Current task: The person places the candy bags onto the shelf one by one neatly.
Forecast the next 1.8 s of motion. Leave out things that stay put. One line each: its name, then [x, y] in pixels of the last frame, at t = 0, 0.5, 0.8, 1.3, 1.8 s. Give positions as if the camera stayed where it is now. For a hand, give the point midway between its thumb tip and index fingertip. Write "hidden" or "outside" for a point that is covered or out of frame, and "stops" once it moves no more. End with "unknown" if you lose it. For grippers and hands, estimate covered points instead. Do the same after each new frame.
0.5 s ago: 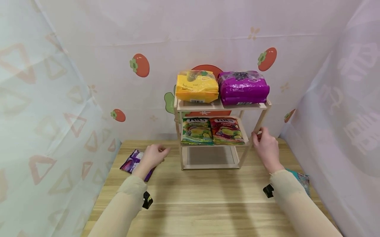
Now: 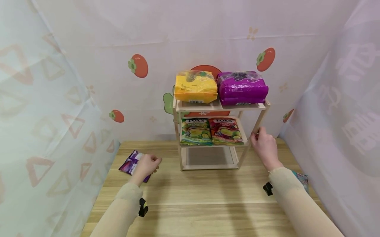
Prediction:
left hand: [157, 161] [140, 175] [137, 178] [139, 174] [140, 175]

